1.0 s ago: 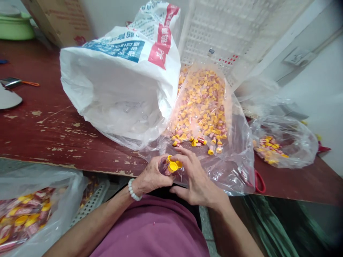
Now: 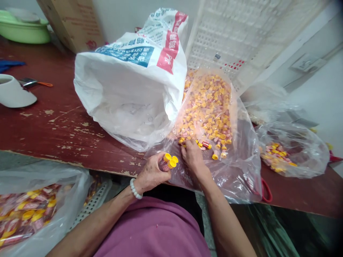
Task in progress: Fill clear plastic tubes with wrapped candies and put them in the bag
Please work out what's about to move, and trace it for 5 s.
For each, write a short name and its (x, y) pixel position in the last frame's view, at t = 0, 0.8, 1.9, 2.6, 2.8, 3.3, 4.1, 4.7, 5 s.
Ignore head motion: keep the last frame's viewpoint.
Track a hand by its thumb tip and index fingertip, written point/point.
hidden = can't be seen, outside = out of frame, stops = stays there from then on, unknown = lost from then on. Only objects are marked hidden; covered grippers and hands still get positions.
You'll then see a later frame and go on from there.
bunch of clear plastic candy tubes: (168, 163) (169, 164) (163, 163) (156, 168) (112, 175) outside hidden hidden hidden
left hand: (170, 173)/(172, 163) (175, 177)/(176, 163) (169, 173)/(172, 168) (163, 182)/(164, 171) (117, 183)/(122, 173) (14, 205)/(10, 203) (127, 122)/(135, 120) (130, 115)/(133, 111) (122, 117)/(127, 110)
right hand: (182, 144)/(181, 144) (162, 183)/(170, 157) (160, 172)/(160, 154) (153, 180)/(155, 159) (129, 193)/(135, 155) (147, 179)/(147, 164) (146, 129)/(141, 124) (146, 119)/(145, 116) (140, 118)/(140, 114)

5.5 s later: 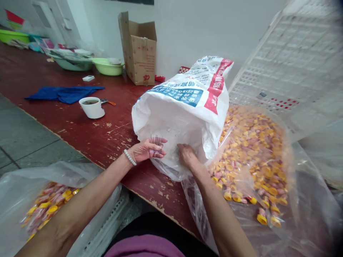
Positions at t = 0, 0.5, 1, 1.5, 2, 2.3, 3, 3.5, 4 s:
bunch of clear plastic candy tubes: (156, 145) (160, 150) (154, 149) (154, 152) (157, 153) (162, 158) (172, 179) (195, 209) (210, 224)
left hand: (163, 149)/(166, 142) (169, 147)/(171, 148) (159, 149)/(164, 145) (158, 151)/(163, 146) (163, 157)/(164, 148) (170, 168)/(170, 150) (188, 195)/(184, 174) (207, 232)/(209, 207) (216, 249)/(220, 222)
right hand: (181, 151)/(177, 147) (178, 147)/(178, 141) (176, 139)/(176, 133) (175, 139)/(177, 133) (181, 143)/(181, 136) (168, 163)/(168, 163) (244, 203)/(240, 198) (246, 210)/(245, 204) (208, 241)/(215, 217)

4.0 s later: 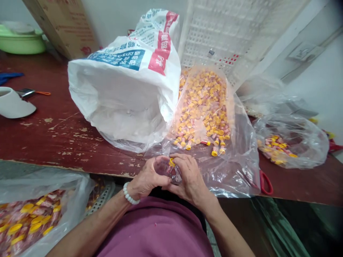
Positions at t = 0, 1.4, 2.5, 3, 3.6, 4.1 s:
bunch of clear plastic candy tubes: (167, 168) (167, 166) (165, 165) (167, 168) (159, 161) (162, 164)
left hand: (171, 181)/(174, 164) (172, 177)/(174, 163) (165, 174)/(171, 161) (166, 181)/(172, 169) (163, 173)/(165, 162) (162, 176)/(167, 164)
right hand: (168, 180)/(169, 162) (177, 175)/(178, 157) (190, 153)/(188, 147) (183, 176)/(174, 156) (189, 149)/(188, 145) (183, 146)/(185, 142)

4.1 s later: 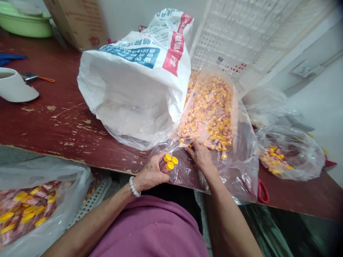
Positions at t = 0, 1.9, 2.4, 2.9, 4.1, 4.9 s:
bunch of clear plastic candy tubes: (167, 163) (48, 173) hidden hidden hidden hidden
left hand: (167, 176)/(173, 164) (73, 177)/(71, 169) unknown

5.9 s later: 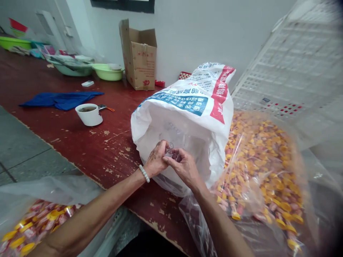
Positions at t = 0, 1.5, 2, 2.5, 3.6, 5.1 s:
bunch of clear plastic candy tubes: (170, 153) (176, 195) (172, 205) (181, 220) (207, 245) (206, 216)
left hand: (175, 157)/(169, 149) (174, 215)/(181, 185) (185, 206)/(187, 193) (193, 230)/(195, 217) outside/(220, 247) (218, 227)/(211, 212)
right hand: (167, 157)/(170, 154) (181, 202)/(182, 188) (178, 207)/(173, 197) (199, 216)/(198, 196) outside/(252, 249) (221, 211)/(215, 200)

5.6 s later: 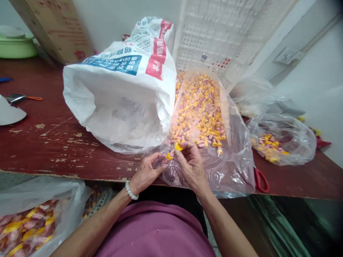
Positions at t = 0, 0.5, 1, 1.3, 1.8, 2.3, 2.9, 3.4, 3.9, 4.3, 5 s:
bunch of clear plastic candy tubes: (162, 161) (161, 163) (158, 159) (160, 159) (166, 164) (162, 163) (157, 166) (144, 169) (137, 171) (124, 179) (11, 228)
left hand: (169, 165)/(168, 160) (169, 169)/(169, 166) (165, 163)/(162, 163) (167, 165)/(162, 164) (172, 167)/(169, 168) (169, 173)/(169, 170) (166, 170)/(167, 167) (155, 174)/(156, 168) (148, 174)/(148, 168) (132, 177)/(136, 172) (36, 212)/(42, 209)
right hand: (177, 151)/(179, 146) (165, 171)/(164, 158) (184, 149)/(182, 144) (177, 147)/(173, 142) (166, 161)/(166, 157) (159, 173)/(161, 157) (155, 182)/(155, 157) (145, 186)/(142, 156) (136, 187)/(133, 160) (126, 195)/(129, 163) (131, 181)/(130, 161)

